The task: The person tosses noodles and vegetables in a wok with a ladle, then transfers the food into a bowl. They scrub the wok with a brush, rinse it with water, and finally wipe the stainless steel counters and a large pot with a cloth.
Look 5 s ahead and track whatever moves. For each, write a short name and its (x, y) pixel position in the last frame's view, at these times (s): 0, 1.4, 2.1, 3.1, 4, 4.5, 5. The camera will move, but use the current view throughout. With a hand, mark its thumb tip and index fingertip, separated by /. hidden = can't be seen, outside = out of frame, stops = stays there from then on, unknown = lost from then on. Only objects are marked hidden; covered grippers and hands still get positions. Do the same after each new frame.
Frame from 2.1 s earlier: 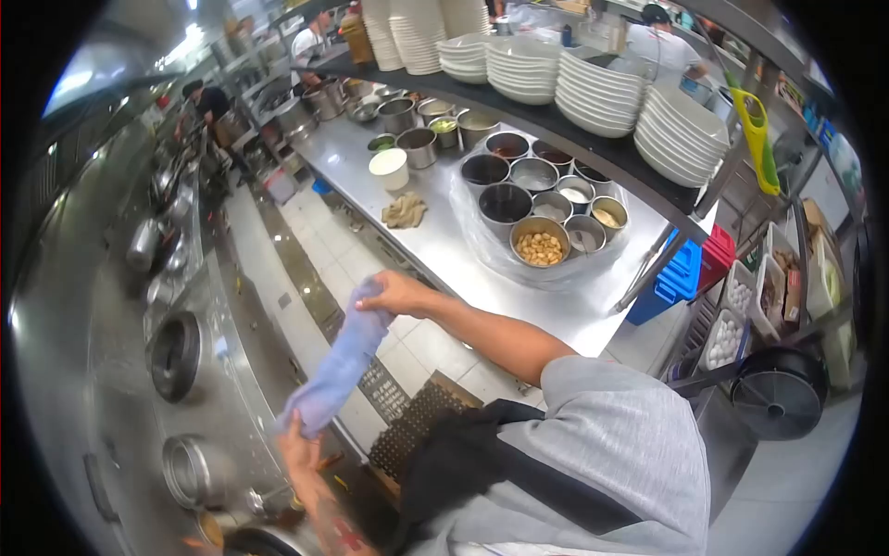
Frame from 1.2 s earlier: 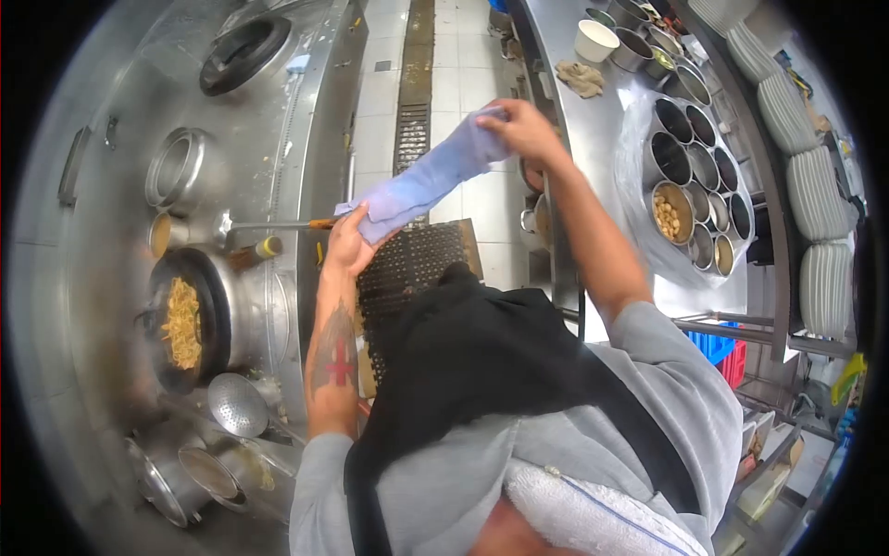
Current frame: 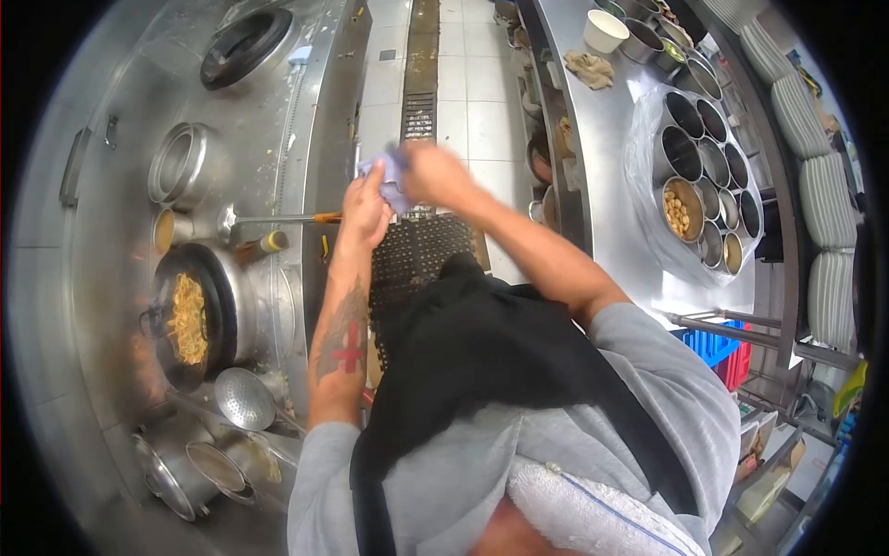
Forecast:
light blue cloth: (389, 178) (201, 400) (204, 329) (208, 334) (220, 355) (213, 333) (211, 328)
black wok: (187, 316) (187, 316) (180, 324) (176, 339) (160, 352) (170, 331) (170, 338)
long metal ladle with wooden handle: (275, 218) (150, 304) (129, 341) (127, 351) (134, 335) (128, 339) (140, 357)
stir-fried noodles with vegetables: (187, 318) (187, 318) (179, 321) (168, 346) (162, 359) (166, 334) (165, 348)
left hand: (384, 160)/(397, 162) (191, 405)/(193, 383) (189, 332)/(196, 334) (196, 334)/(197, 333) (205, 359)/(211, 337) (198, 335)/(202, 332) (198, 333)/(200, 326)
right hand: (414, 169)/(405, 155) (220, 269)/(234, 262) (177, 267)/(163, 277) (167, 251)/(151, 267) (173, 291)/(172, 282) (169, 274)/(161, 282) (184, 280)/(172, 291)

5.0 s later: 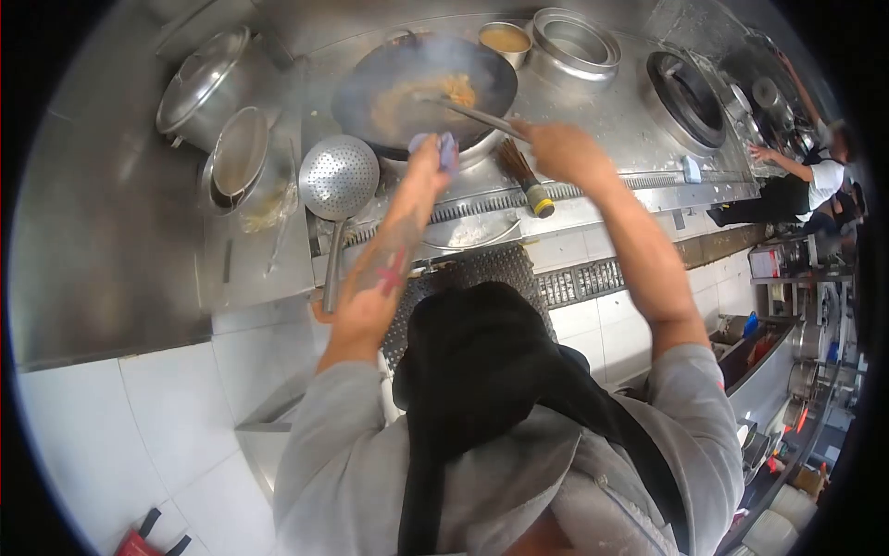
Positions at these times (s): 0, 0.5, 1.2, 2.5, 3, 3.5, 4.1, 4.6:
light blue cloth: (443, 150) (430, 167) (428, 141) (441, 207) (437, 192) (439, 211) (640, 302) (635, 306)
black wok: (424, 95) (405, 102) (407, 90) (419, 114) (422, 96) (491, 121) (715, 294) (708, 327)
long metal ladle with wooden handle: (475, 114) (520, 110) (493, 104) (478, 121) (527, 127) (580, 191) (702, 368) (677, 411)
stir-fried noodles with vegetables: (424, 100) (392, 109) (389, 81) (409, 64) (414, 83) (504, 123) (713, 301) (709, 337)
left hand: (433, 133)/(441, 134) (423, 152)/(431, 149) (423, 126)/(429, 128) (441, 182)/(445, 183) (444, 184)/(434, 176) (444, 197)/(450, 203) (652, 295)/(649, 304) (646, 303)/(642, 314)
right hand: (540, 147)/(514, 120) (632, 123)/(599, 96) (581, 139)/(556, 108) (520, 193)/(525, 172) (537, 160)/(530, 161) (603, 217)/(586, 203) (697, 390)/(695, 373) (669, 432)/(663, 437)

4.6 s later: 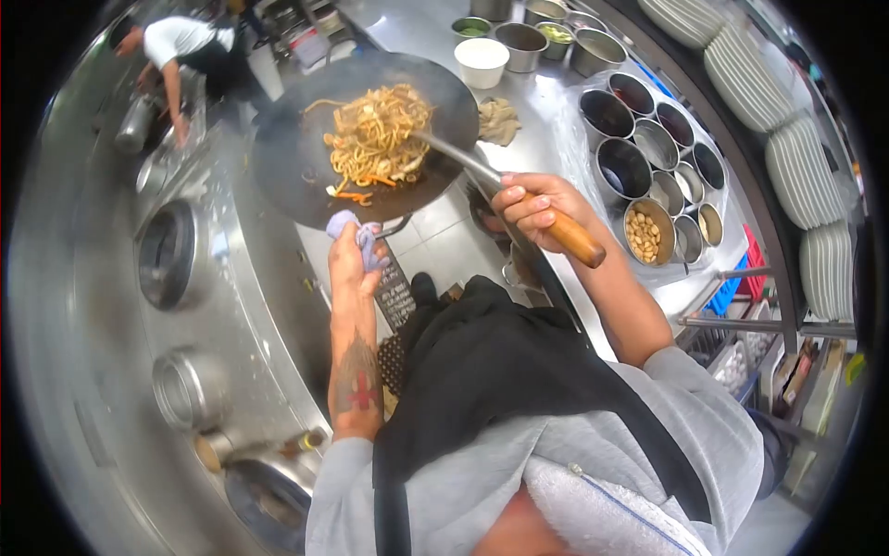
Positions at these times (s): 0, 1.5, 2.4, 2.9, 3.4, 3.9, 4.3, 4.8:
light blue cloth: (357, 236) (326, 211) (316, 184) (314, 184) (310, 175) (311, 178) (308, 185) (316, 180)
black wok: (367, 139) (335, 139) (337, 119) (333, 118) (332, 113) (328, 112) (320, 115) (335, 108)
long metal ladle with wooden handle: (479, 170) (457, 160) (480, 152) (470, 141) (477, 138) (444, 116) (373, 151) (388, 148)
stir-fried noodles with vegetables: (378, 136) (345, 128) (348, 113) (350, 112) (349, 107) (354, 110) (367, 111) (386, 111)
left hand: (353, 221)/(366, 226) (321, 198)/(327, 199) (312, 169)/(319, 175) (309, 169)/(316, 174) (309, 160)/(313, 166) (311, 165)/(311, 169) (311, 174)/(307, 177) (315, 170)/(318, 171)
right hand: (510, 178)/(516, 187) (505, 220)/(493, 191) (544, 199)/(523, 174) (528, 198)/(511, 167) (544, 197)/(525, 169) (466, 156)/(465, 129) (440, 202)/(429, 177) (447, 195)/(434, 170)

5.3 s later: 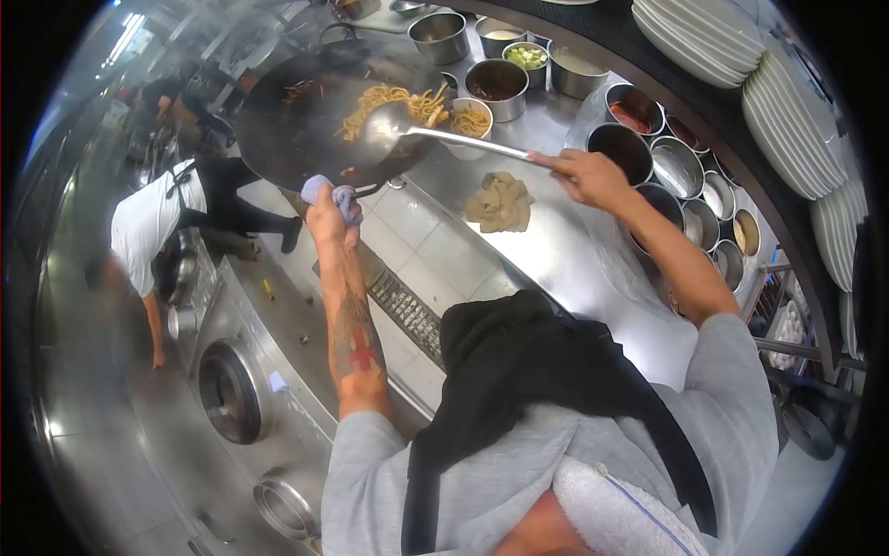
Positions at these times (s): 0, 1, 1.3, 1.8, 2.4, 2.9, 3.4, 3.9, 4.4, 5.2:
light blue cloth: (335, 197) (321, 199) (322, 196) (307, 190) (318, 220) (399, 549) outside outside outside outside
black wok: (344, 118) (335, 121) (342, 120) (343, 115) (328, 137) (337, 497) outside outside outside outside
long metal ladle with wooden handle: (469, 142) (488, 132) (528, 123) (488, 129) (491, 131) (275, 437) (336, 531) outside outside (272, 536)
stir-fried noodles with vegetables: (410, 111) (388, 114) (396, 117) (460, 124) (469, 131) stops
left hand: (327, 184)/(339, 187) (316, 185)/(323, 190) (317, 184)/(322, 187) (304, 177)/(313, 182) (309, 206)/(317, 210) (381, 545)/(391, 539) outside outside outside outside
right hand: (556, 175)/(530, 153) (586, 172)/(553, 148) (611, 170)/(588, 143) (562, 177)/(541, 154) (583, 206)/(568, 173) (363, 486)/(328, 465) outside outside outside outside

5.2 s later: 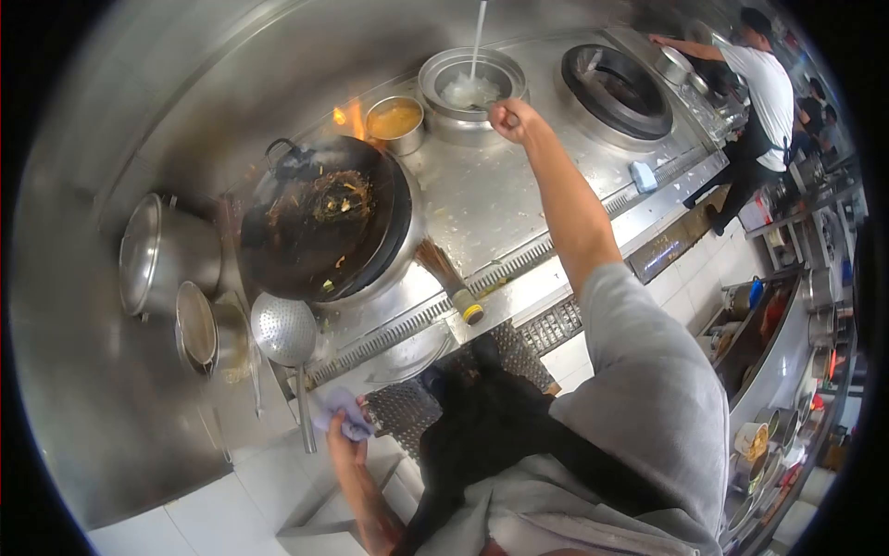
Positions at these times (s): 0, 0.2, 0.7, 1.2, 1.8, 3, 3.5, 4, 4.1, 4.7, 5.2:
light blue cloth: (342, 413) (334, 366) (320, 316) (314, 401) (456, 368) (463, 365) (469, 359) (473, 355) (475, 355) (403, 398) (328, 298)
black wok: (317, 220) (317, 220) (299, 233) (314, 216) (314, 216) (314, 216) (314, 216) (314, 216) (314, 216) (314, 216) (305, 226)
long metal ladle with wooden handle: (486, 107) (475, 110) (426, 211) (505, 238) (480, 258) (480, 258) (480, 258) (480, 258) (485, 255) (499, 92) (441, 125)
left hand: (340, 412)/(345, 398) (319, 359)/(338, 343) (309, 302)/(316, 299) (301, 388)/(312, 382) (468, 366)/(457, 368) (474, 360)/(469, 363) (479, 354)/(471, 354) (483, 350)/(477, 352) (485, 351)/(479, 352) (406, 400)/(409, 376) (314, 283)/(324, 283)
right hand: (493, 107)/(504, 106) (492, 127)/(487, 132) (452, 307)/(445, 296) (541, 311)/(545, 286) (594, 254)/(584, 252) (580, 275)/(577, 275) (579, 255)/(575, 254) (551, 310)/(544, 322) (539, 319)/(524, 335) (512, 121)/(514, 126) (473, 153)/(454, 157)

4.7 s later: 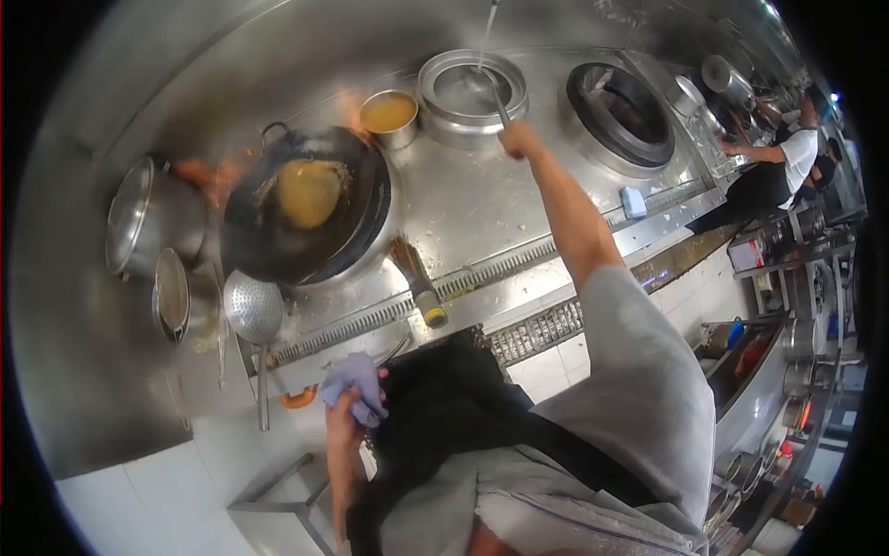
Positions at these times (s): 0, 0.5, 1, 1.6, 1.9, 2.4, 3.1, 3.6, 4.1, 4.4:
light blue cloth: (356, 385) (303, 282) (294, 356) (288, 313) (301, 282) (287, 278) (262, 281) (264, 283) (250, 287) (197, 299)
black wok: (303, 204) (292, 210) (286, 215) (286, 215) (281, 210) (275, 212) (266, 216) (268, 216) (262, 221) (257, 242)
long metal ladle with wooden handle: (497, 104) (429, 127) (448, 227) (448, 277) stops
bamboo wok brush with yellow band: (418, 282) (418, 282) (418, 282) (414, 277) (352, 217) (263, 233) (289, 194) (277, 205) (262, 242) (370, 211)
left hand: (357, 387)/(364, 366) (291, 265)/(301, 266) (279, 338)/(294, 338) (272, 295)/(297, 295) (291, 266)/(298, 277) (291, 267)/(293, 272) (268, 276)/(267, 276) (271, 278)/(270, 280) (255, 282)/(255, 281) (205, 294)/(208, 297)
right hand: (503, 134)/(505, 139) (444, 159)/(428, 161) (463, 337)/(471, 312) (407, 307)/(411, 276) (354, 236)/(335, 206) (242, 234)/(248, 221) (275, 209)/(279, 198) (279, 220)/(279, 205) (258, 262)/(264, 247) (365, 256)/(376, 242)

